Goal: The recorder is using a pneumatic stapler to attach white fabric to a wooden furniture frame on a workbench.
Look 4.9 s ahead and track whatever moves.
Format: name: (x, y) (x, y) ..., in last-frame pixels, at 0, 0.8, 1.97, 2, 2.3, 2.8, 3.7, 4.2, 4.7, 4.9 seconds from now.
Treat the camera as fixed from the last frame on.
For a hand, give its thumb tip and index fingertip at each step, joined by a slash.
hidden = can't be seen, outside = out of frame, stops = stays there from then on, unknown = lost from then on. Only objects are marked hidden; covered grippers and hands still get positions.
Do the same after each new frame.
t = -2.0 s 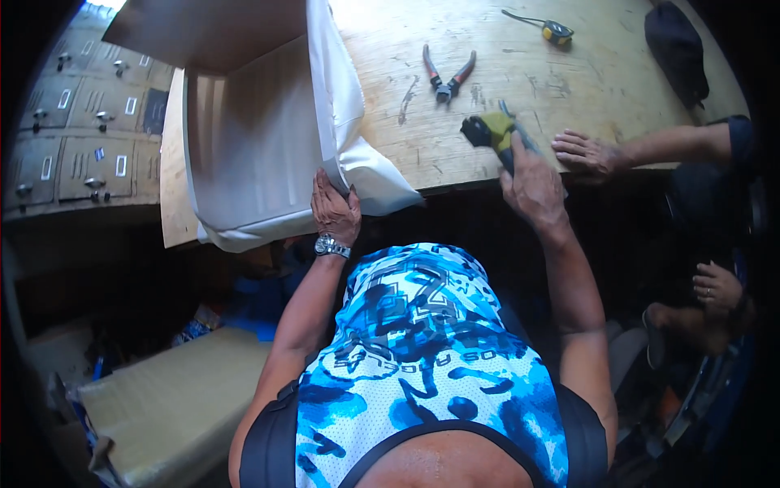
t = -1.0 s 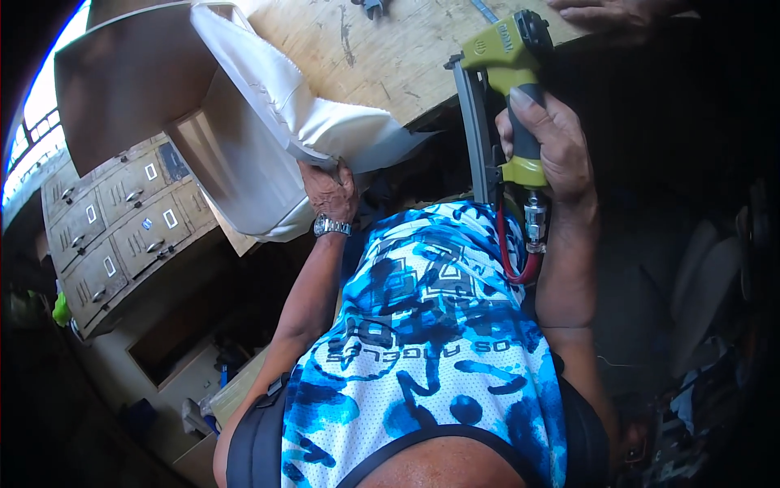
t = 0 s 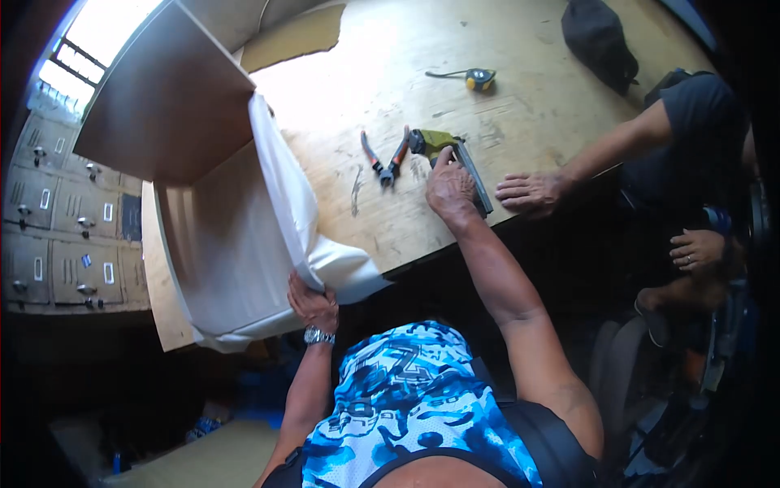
green pneumatic stapler: (448, 159) (357, 203) (308, 210) (308, 210) (308, 210) (308, 210) (308, 210) (308, 210) (356, 221) (334, 224)
white fabric: (299, 220) (280, 211) (282, 173) (281, 172) (293, 182) (308, 189) (310, 213) (315, 210) (313, 210) (277, 214)
left hand: (326, 287)/(294, 275) (304, 289)/(278, 249) (231, 119)/(232, 109) (231, 119)/(233, 108) (261, 114)/(263, 96) (301, 141)/(287, 132) (272, 183)/(266, 175) (304, 158)/(300, 151) (281, 159)/(275, 151) (269, 164)/(265, 158)
right hand: (438, 173)/(452, 149) (388, 223)/(399, 191) (279, 96)/(289, 111) (280, 95)/(290, 109) (294, 103)/(300, 121) (307, 135)/(318, 156) (317, 129)/(320, 137) (354, 212)/(363, 203) (362, 251)/(372, 229) (346, 254)/(356, 235)

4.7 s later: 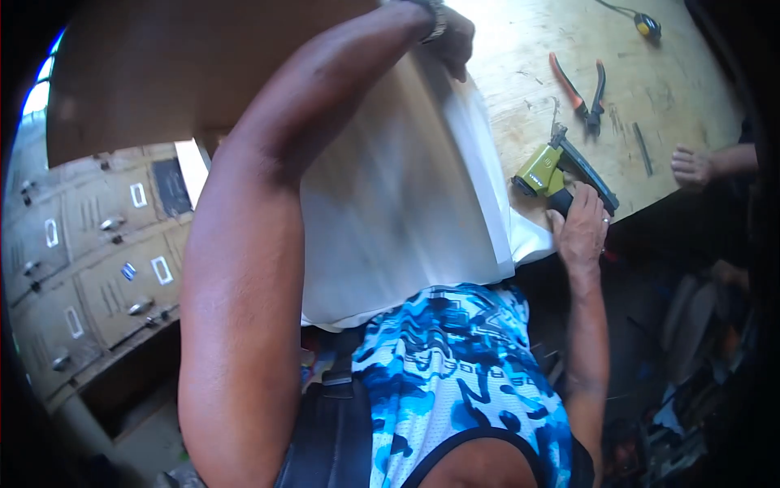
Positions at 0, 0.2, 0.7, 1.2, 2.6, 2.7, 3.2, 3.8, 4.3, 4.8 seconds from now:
green pneumatic stapler: (556, 178) (520, 180) (564, 134) (491, 148) (515, 115) (502, 112) (476, 86) (480, 77) (456, 54) (447, 57)
white fabric: (480, 159) (421, 167) (407, 167) (373, 158) (393, 118) (388, 119) (427, 203) (424, 134) (424, 175) (428, 184)
left hand: (417, 84)/(401, 72) (403, 91)/(388, 82) (394, 94)/(377, 86) (400, 96)/(385, 97) (390, 51)/(377, 49) (392, 51)/(379, 49) (387, 50)/(379, 48) (362, 18)/(361, 16) (355, 22)/(349, 17) (361, 26)/(356, 17)
right hand: (542, 211)/(561, 184) (526, 215)/(539, 191) (579, 128)/(559, 144) (521, 104)/(486, 139) (555, 85)/(509, 113) (542, 77)/(495, 109) (505, 45)/(467, 78) (523, 38)/(483, 69) (501, 16)/(458, 38) (477, 14)/(440, 43)

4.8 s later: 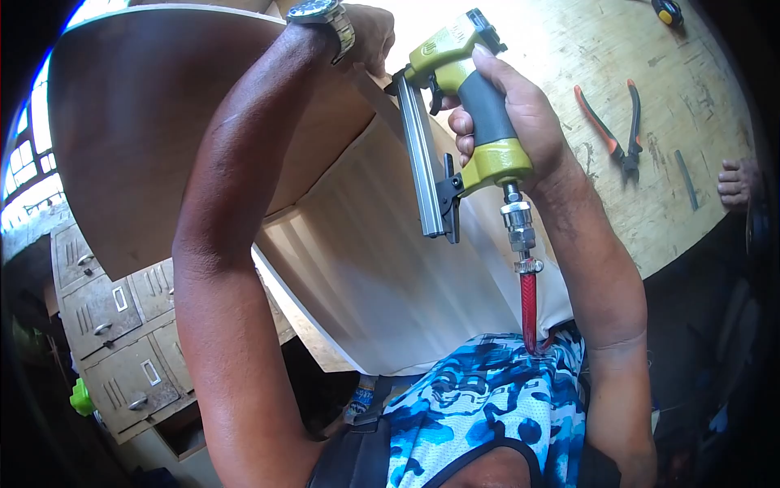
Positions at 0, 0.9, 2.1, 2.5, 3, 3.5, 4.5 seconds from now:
green pneumatic stapler: (461, 107) (445, 85) (446, 74) (525, 93) (652, 336) (640, 360) (591, 300)
white fabric: (478, 220) (474, 203) (474, 203) (474, 203) (474, 203) (474, 203) (495, 227)
left hand: (380, 72)/(372, 63) (269, 124)/(274, 103) (350, 164)/(319, 135) (338, 214)/(350, 210) (426, 240)/(432, 236) (479, 93)/(483, 89) (475, 178)/(453, 163)
right hand: (479, 50)/(452, 91) (461, 15)/(431, 53) (453, 10)/(425, 40) (542, 29)/(495, 73) (677, 328)/(651, 327) (645, 377)/(632, 373) (628, 271)/(584, 293)

